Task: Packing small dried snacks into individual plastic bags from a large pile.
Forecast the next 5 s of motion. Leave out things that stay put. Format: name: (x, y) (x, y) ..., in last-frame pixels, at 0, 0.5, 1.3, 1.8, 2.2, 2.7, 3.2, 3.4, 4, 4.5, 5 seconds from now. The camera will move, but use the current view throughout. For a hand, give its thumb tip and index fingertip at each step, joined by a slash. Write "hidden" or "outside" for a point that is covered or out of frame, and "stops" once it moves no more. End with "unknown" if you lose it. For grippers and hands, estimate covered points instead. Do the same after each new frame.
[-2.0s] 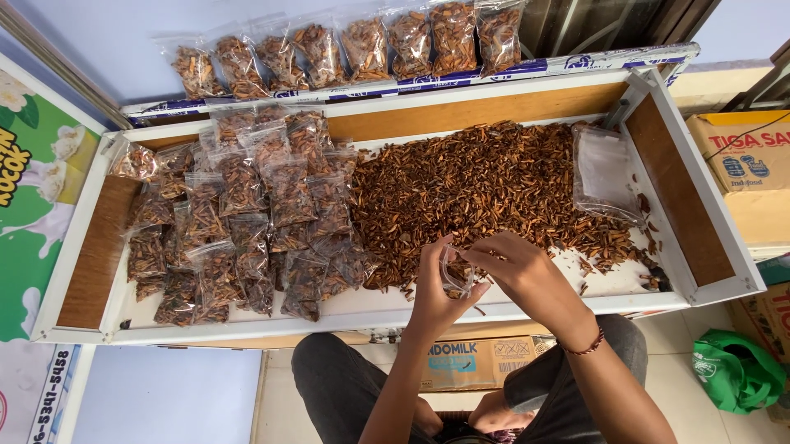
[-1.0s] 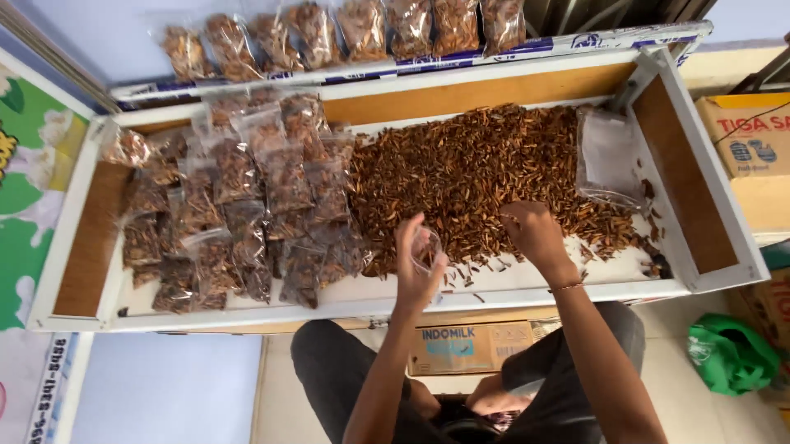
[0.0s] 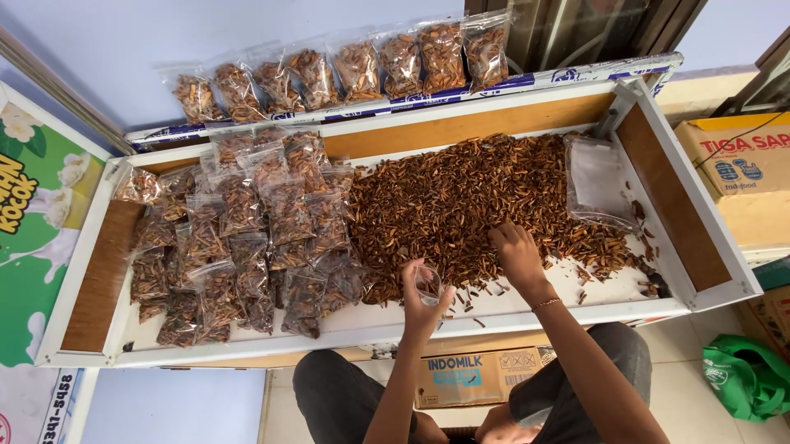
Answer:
small clear zip bag: (427, 285) (437, 287) (460, 289) (457, 292) (443, 290) (440, 291) (445, 289) (449, 287) (451, 284) (451, 280) (448, 272)
left hand: (454, 288)/(423, 263) (461, 296)/(430, 264) (490, 302)/(451, 258) (489, 303)/(450, 258) (473, 302)/(437, 263) (469, 302)/(433, 263) (475, 300)/(439, 262) (477, 298)/(441, 259) (481, 294)/(443, 255) (480, 289)/(443, 250) (480, 278)/(443, 240)
right hand: (494, 246)/(491, 238) (494, 231)/(492, 225) (477, 278)/(457, 271) (478, 282)/(446, 274) (485, 240)/(481, 230) (482, 244)/(480, 237) (485, 224)/(487, 216) (478, 232)/(477, 221) (453, 271)/(445, 258) (453, 270)/(442, 260) (458, 261)/(441, 251)

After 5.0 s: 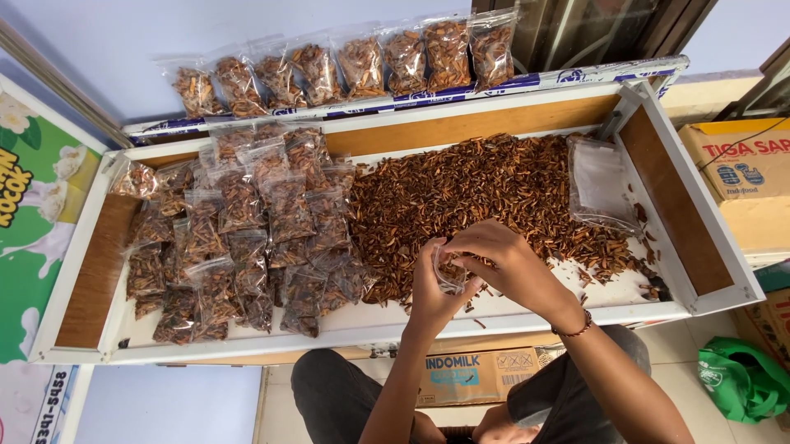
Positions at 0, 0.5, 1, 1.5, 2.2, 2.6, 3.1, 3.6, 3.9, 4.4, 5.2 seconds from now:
small clear zip bag: (449, 271) (432, 247) (439, 240) (444, 241) (454, 241) (455, 241) (452, 247) (444, 248) (440, 248) (445, 250) (453, 250)
left hand: (482, 278)/(445, 239) (459, 257)/(427, 224) (465, 250)/(433, 217) (470, 252)/(439, 219) (482, 251)/(449, 217) (483, 253)/(450, 217) (480, 256)/(449, 218) (471, 256)/(438, 223) (468, 256)/(435, 225) (473, 259)/(440, 226) (481, 260)/(449, 225)
right hand: (461, 261)/(444, 250) (492, 198)/(487, 190) (477, 221)/(476, 213) (484, 205)/(486, 198) (462, 222)/(453, 210) (463, 223)/(452, 213) (462, 236)/(443, 227) (525, 172)/(528, 162) (512, 178)/(513, 165) (509, 185)/(506, 178) (487, 204)/(482, 195)

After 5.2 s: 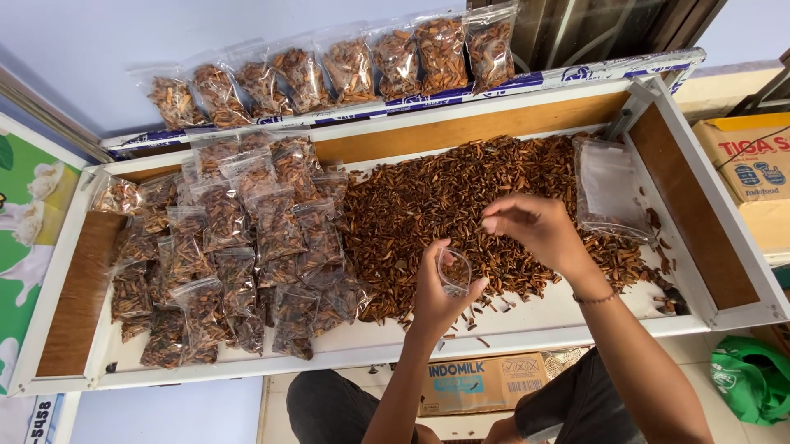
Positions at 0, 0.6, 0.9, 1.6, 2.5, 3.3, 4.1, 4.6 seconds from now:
small clear zip bag: (453, 273) (458, 273) (455, 276) (438, 279) (438, 278) (446, 274) stops
left hand: (484, 284)/(448, 244) (490, 287)/(452, 245) (488, 290)/(449, 246) (468, 290)/(431, 251) (468, 288)/(432, 251) (477, 285)/(438, 245) stops
right hand: (488, 224)/(483, 214) (460, 268)/(445, 254) (466, 269)/(448, 257) (469, 240)/(470, 224) (460, 241)/(456, 232) (467, 255)/(458, 239) (460, 263)/(442, 249) (458, 259)/(443, 246)

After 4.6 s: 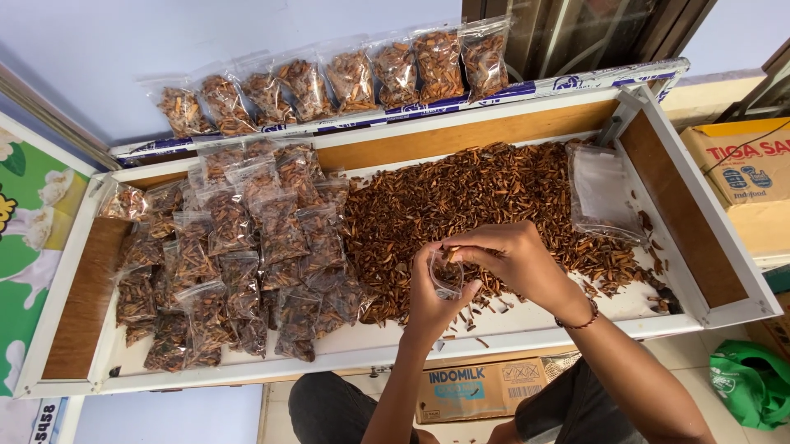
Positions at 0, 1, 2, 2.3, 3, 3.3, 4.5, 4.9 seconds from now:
small clear zip bag: (447, 274) (429, 276) (434, 274) (437, 275) (452, 276) (455, 279) (440, 279) (436, 279)
left hand: (478, 284)/(440, 244) (453, 277)/(429, 246) (463, 280)/(431, 247) (464, 280)/(432, 247) (479, 286)/(449, 249) (484, 288)/(452, 250) (470, 289)/(436, 251) (465, 286)/(430, 250)
right hand: (455, 253)/(440, 241) (485, 262)/(484, 247) (479, 272)/(476, 265) (482, 260)/(479, 255) (475, 255)/(466, 244) (470, 266)/(455, 256) (486, 230)/(480, 223) (465, 254)/(485, 245)

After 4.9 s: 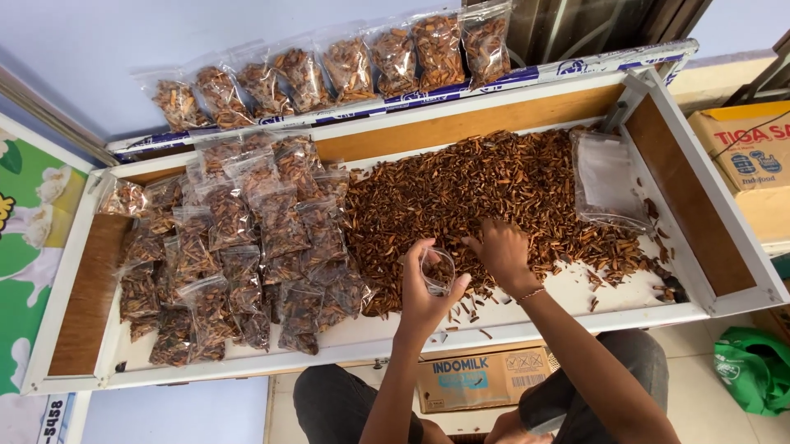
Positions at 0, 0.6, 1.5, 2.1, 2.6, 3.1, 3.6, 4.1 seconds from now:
small clear zip bag: (437, 271) (439, 271) (455, 272) (453, 273) (452, 273) (449, 273) (444, 274) (443, 275)
left hand: (466, 278)/(432, 242) (468, 278)/(434, 243) (483, 280)/(452, 244) (483, 281)/(450, 243) (484, 284)/(450, 242) (480, 282)/(446, 243) (474, 283)/(441, 246) (472, 283)/(438, 247)
right hand: (467, 245)/(487, 235) (476, 240)/(473, 230) (461, 253)/(452, 235) (458, 262)/(443, 248) (453, 271)/(444, 256) (464, 259)/(451, 252) (475, 222)/(459, 204) (467, 228)/(462, 215)

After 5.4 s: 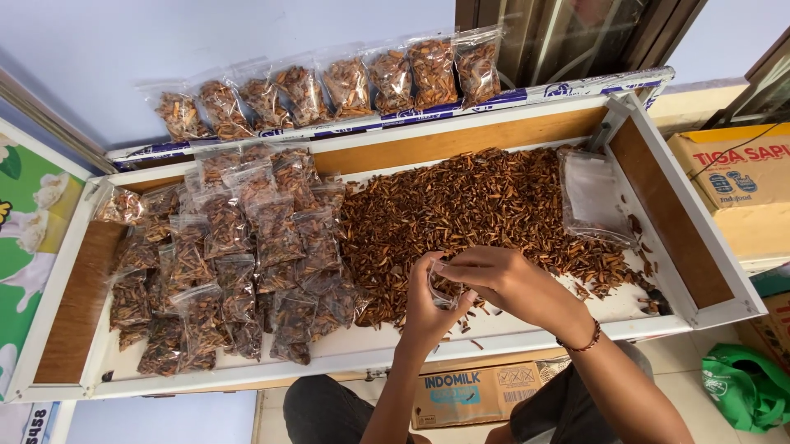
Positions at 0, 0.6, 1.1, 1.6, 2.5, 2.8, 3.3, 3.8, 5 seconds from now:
small clear zip bag: (446, 285) (447, 285) (446, 287) (433, 289) (419, 282) (419, 281) (420, 281) (425, 280) (450, 276)
left hand: (475, 295)/(441, 253) (476, 296)/(442, 254) (475, 298)/(442, 255) (460, 298)/(433, 260) (444, 284)/(408, 253) (445, 283)/(409, 254) (446, 284)/(412, 253) (451, 285)/(418, 251) (482, 285)/(448, 244)
right hand: (467, 283)/(442, 280) (457, 282)/(444, 280) (461, 284)/(443, 284) (507, 193)/(500, 184) (470, 248)/(466, 234) (468, 249)/(463, 238) (462, 251)/(460, 239) (464, 237)/(463, 227) (452, 257)/(445, 242)

